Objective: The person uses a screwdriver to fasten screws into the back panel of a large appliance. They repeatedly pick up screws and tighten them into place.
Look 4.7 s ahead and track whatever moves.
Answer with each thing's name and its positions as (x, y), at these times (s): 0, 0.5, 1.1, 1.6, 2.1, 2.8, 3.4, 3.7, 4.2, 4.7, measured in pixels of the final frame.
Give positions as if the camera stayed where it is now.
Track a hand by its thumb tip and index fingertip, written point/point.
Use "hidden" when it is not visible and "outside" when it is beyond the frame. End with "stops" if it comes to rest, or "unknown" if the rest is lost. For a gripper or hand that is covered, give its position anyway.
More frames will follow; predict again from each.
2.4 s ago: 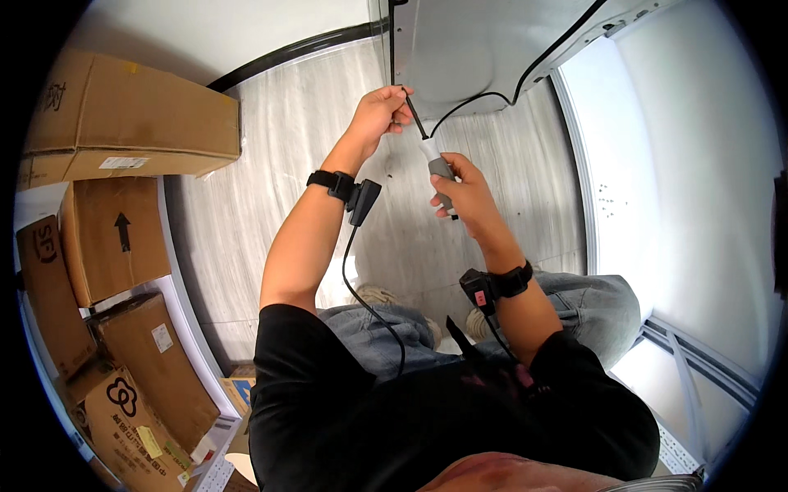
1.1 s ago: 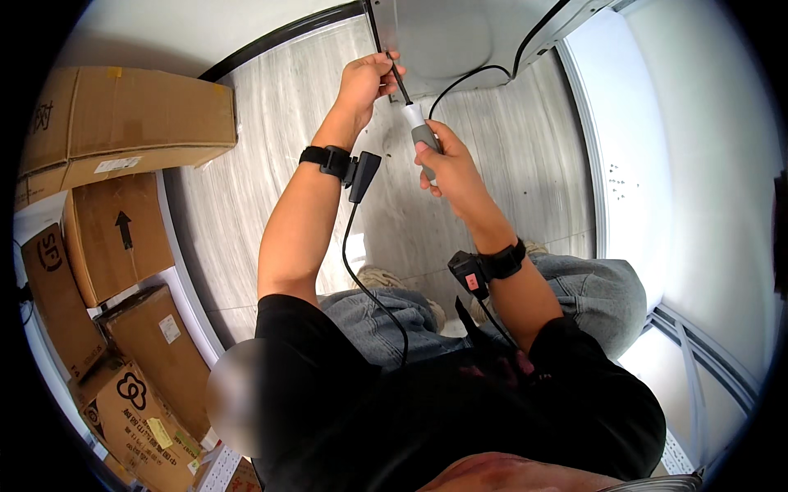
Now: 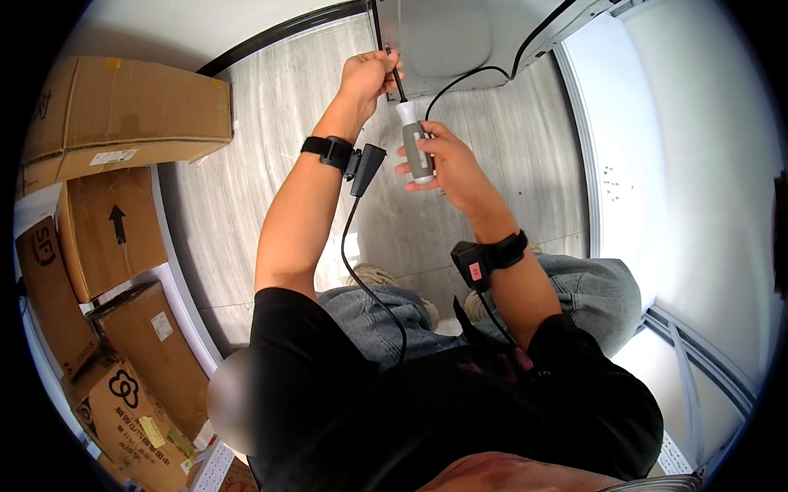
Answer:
gray-handled screwdriver: (408, 116) (402, 117) (404, 118) (400, 120) (400, 121) (409, 121) (405, 123) (419, 130) (564, 114) (620, 180)
small metal screw: (388, 49) (386, 51) (387, 51) (387, 52) (387, 52) (389, 52) (386, 58) (388, 65) (484, 80) (580, 148)
left hand: (397, 53)/(398, 56) (397, 55)/(398, 56) (398, 57)/(399, 56) (399, 57)/(398, 57) (399, 56)/(397, 57) (390, 58)/(400, 57) (387, 52)/(399, 56) (385, 61)/(397, 62) (482, 77)/(485, 85) (581, 142)/(579, 146)
right hand: (413, 144)/(411, 131) (406, 151)/(407, 139) (406, 155)/(404, 147) (402, 158)/(401, 148) (408, 157)/(402, 145) (404, 165)/(405, 152) (408, 162)/(408, 148) (426, 171)/(428, 154) (606, 145)/(589, 130) (640, 201)/(633, 185)

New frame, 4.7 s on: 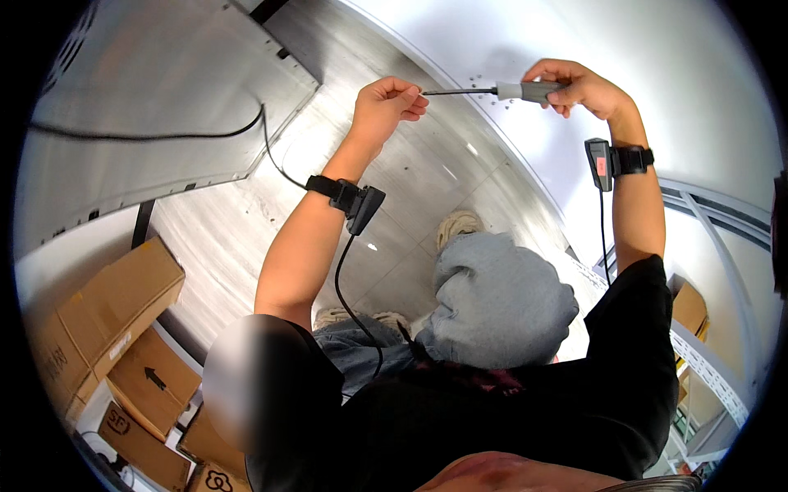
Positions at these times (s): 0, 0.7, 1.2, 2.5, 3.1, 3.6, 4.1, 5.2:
gray-handled screwdriver: (502, 91) (556, 113) (482, 82) (350, 115) (350, 116) (349, 122) stops
small metal screw: (420, 93) (461, 75) hidden hidden hidden hidden hidden hidden
left hand: (414, 86)/(419, 91) (455, 74)/(459, 70) (419, 75)/(420, 69) (325, 93)/(319, 93) stops
right hand: (550, 101)/(528, 84) (581, 136)/(574, 119) (518, 104)/(506, 92) (371, 130)/(363, 127) (368, 124)/(362, 127) (358, 139)/(360, 131) (360, 145)/(362, 127) (360, 149)/(362, 128)

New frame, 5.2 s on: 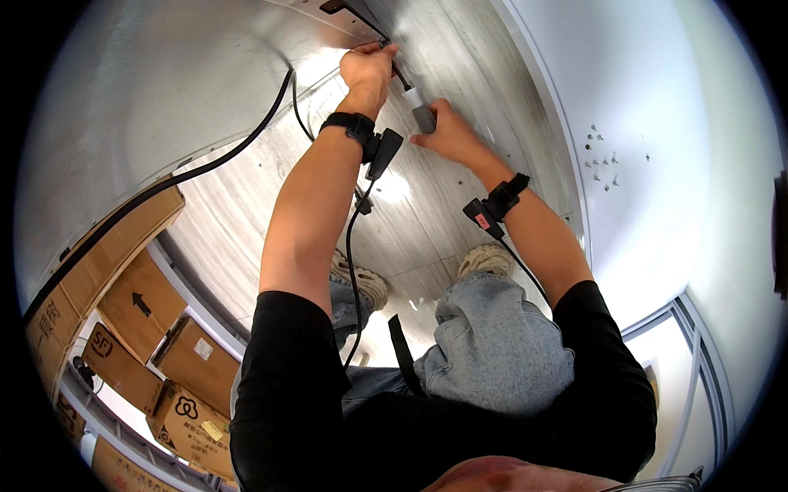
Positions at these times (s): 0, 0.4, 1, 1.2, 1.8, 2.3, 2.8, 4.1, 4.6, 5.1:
gray-handled screwdriver: (412, 96) (412, 98) (417, 96) (412, 99) (415, 96) (414, 99) (414, 103) (595, 225) (596, 218) (487, 129)
small metal screw: (383, 44) (385, 44) (383, 45) (382, 46) (383, 45) (382, 45) (384, 46) (575, 101) (574, 102) hidden
left hand: (394, 50)/(381, 48) (394, 49)/(383, 48) (394, 50)/(383, 48) (389, 49)/(382, 47) (385, 38)/(385, 41) (378, 41)/(384, 42) (381, 45)/(388, 44) (571, 104)/(574, 95) (572, 107)/(578, 92) (380, 117)/(388, 108)
right hand: (417, 137)/(427, 108) (417, 142)/(425, 111) (419, 137)/(432, 106) (419, 136)/(431, 118) (419, 137)/(431, 117) (420, 141)/(427, 119) (420, 151)/(425, 128) (582, 274)/(580, 251) (584, 269)/(580, 243) (510, 176)/(515, 171)

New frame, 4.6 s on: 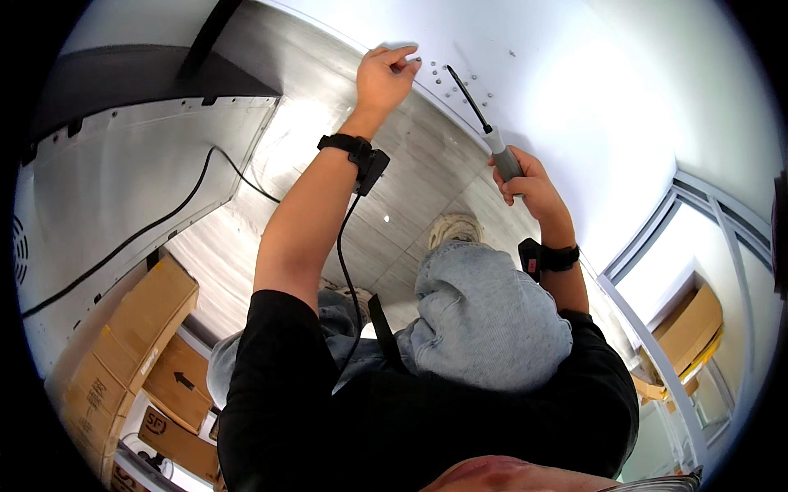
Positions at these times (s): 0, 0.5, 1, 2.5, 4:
gray-handled screwdriver: (491, 135) (328, 118) (225, 192) (237, 235) (239, 233)
left hand: (417, 63)/(416, 50) (283, 152)/(288, 143) (217, 226)/(223, 215) (213, 206)/(211, 199) (214, 217)/(210, 204)
right hand: (509, 187)/(492, 166) (357, 139)/(368, 135) (244, 188)/(246, 176) (246, 242)/(249, 240) (249, 236)/(248, 242)

